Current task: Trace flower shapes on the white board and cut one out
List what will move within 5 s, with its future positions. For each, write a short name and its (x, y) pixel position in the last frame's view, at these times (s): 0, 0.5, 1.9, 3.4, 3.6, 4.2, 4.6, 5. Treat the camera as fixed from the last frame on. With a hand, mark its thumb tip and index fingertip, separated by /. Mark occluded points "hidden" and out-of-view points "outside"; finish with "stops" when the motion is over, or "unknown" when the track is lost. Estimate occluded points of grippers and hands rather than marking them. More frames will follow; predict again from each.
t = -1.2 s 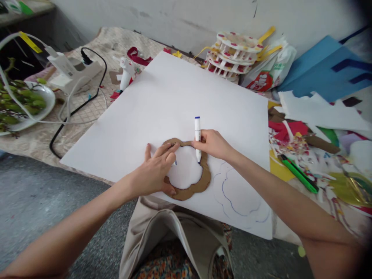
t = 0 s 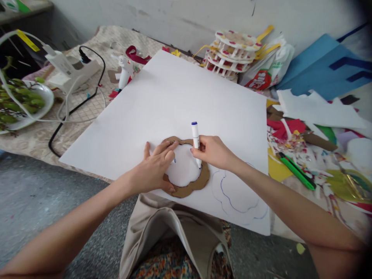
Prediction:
white marker with blue end: (196, 145) (193, 143) (210, 161) (212, 159) (204, 169) (198, 175) (199, 175) (203, 171)
right hand: (193, 150)/(197, 153) (191, 148)/(197, 149) (202, 160)/(206, 166) (200, 163)/(201, 163) (193, 172)/(195, 172) (185, 177)/(189, 177) (187, 177)/(191, 179) (192, 177)/(196, 177)

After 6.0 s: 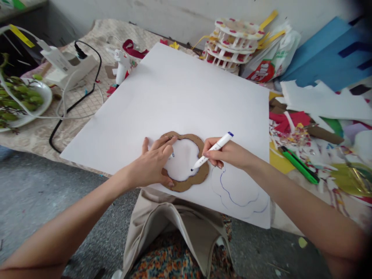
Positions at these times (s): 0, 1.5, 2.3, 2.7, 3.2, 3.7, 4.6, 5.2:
white marker with blue end: (213, 150) (211, 143) (205, 138) (186, 131) (181, 129) (180, 124) (203, 129) (198, 145)
small marker cap: (172, 155) (155, 150) stops
left hand: (173, 182)/(171, 162) (165, 174)/(167, 137) stops
right hand: (203, 155)/(207, 156) (202, 143)/(200, 135) (193, 139)/(189, 140) (180, 137)/(179, 136) (175, 136)/(176, 135) (174, 130)/(175, 131) (192, 131)/(197, 136) (190, 148)/(189, 145)

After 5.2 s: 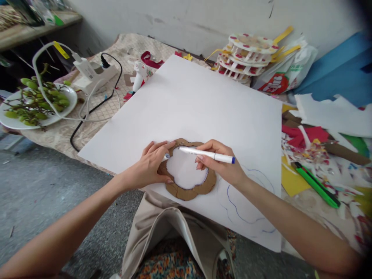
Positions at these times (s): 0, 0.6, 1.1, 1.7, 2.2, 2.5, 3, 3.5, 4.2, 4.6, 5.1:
white marker with blue end: (208, 154) (196, 153) (188, 155) (178, 151) (172, 146) (175, 143) (181, 139) (190, 134) (195, 130) (189, 139) (193, 131)
right hand: (200, 157)/(199, 153) (189, 155)/(189, 156) (182, 158)/(185, 159) (174, 154)/(175, 155) (168, 149)/(170, 150) (170, 145)/(173, 147) (174, 140)/(178, 143) (183, 134)/(188, 139) (188, 131)/(192, 135) (182, 138)/(186, 143) (187, 130)/(191, 135)

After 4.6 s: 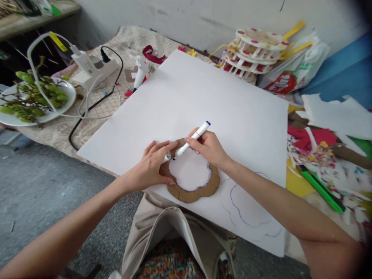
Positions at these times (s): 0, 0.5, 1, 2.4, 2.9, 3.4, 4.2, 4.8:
white marker with blue end: (192, 139) (197, 131) (214, 134) (228, 138) (229, 146) (228, 148) (233, 143) (179, 155)
brown cardboard flower template: (189, 170) (189, 170) (189, 170) (139, 142) (152, 151) (155, 153) (152, 151) (149, 152)
small marker cap: (167, 157) (168, 157) (167, 157) (108, 136) (121, 152) (146, 151) (141, 149) (141, 149)
large white board: (196, 136) (196, 136) (196, 136) (196, 136) (206, 149) (209, 150) stops
right hand: (186, 139)/(190, 144) (191, 130)/(194, 135) (206, 133)/(208, 139) (220, 138)/(217, 130) (223, 153)/(219, 147) (223, 157)/(219, 151) (224, 153)/(220, 140) (180, 163)/(166, 157)

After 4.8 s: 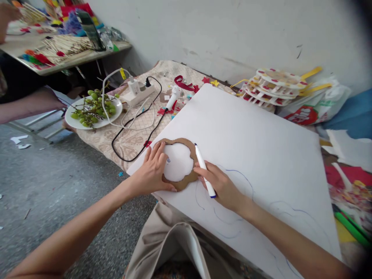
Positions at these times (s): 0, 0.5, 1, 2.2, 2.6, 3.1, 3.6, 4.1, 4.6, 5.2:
white marker with blue end: (205, 170) (204, 170) (204, 170) (187, 121) (185, 122) (185, 122) (191, 123) (198, 124) (205, 127) (216, 138)
small marker cap: (168, 160) (167, 160) (175, 160) stops
left hand: (175, 191)/(167, 166) (177, 190)/(166, 167) (184, 184)/(174, 165) (182, 184)/(175, 167) (182, 184)/(175, 166) (183, 185)/(175, 166) (183, 184)/(175, 166) (183, 183)/(175, 166) stops
right hand: (204, 178)/(193, 171) (204, 178)/(193, 170) (203, 177)/(192, 168) (181, 121)/(184, 124) (178, 122)/(182, 126) (179, 123)/(183, 127) (184, 123)/(188, 128) (191, 123)/(194, 127) (199, 126)/(201, 131) (208, 137)/(212, 142)

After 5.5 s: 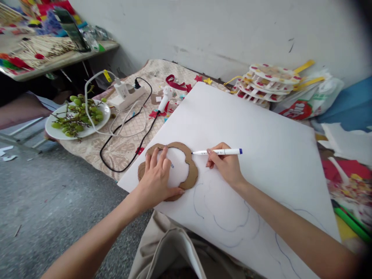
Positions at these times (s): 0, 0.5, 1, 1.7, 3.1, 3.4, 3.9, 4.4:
white marker with blue end: (217, 152) (219, 165) (226, 177) (228, 202) (222, 187) (226, 178) (219, 184) (206, 187)
left hand: (180, 189)/(170, 174) (180, 190)/(170, 173) (180, 190)/(170, 173) (181, 189)/(171, 172) (181, 189)/(171, 173) (181, 189)/(170, 173) (181, 190)/(171, 173) (179, 186)/(173, 163)
right hand: (208, 150)/(212, 155) (209, 162)/(212, 167) (214, 173)/(218, 177) (216, 197)/(217, 200) (212, 190)/(214, 189) (215, 181)/(218, 182) (210, 184)/(202, 175) (201, 188)/(191, 180)

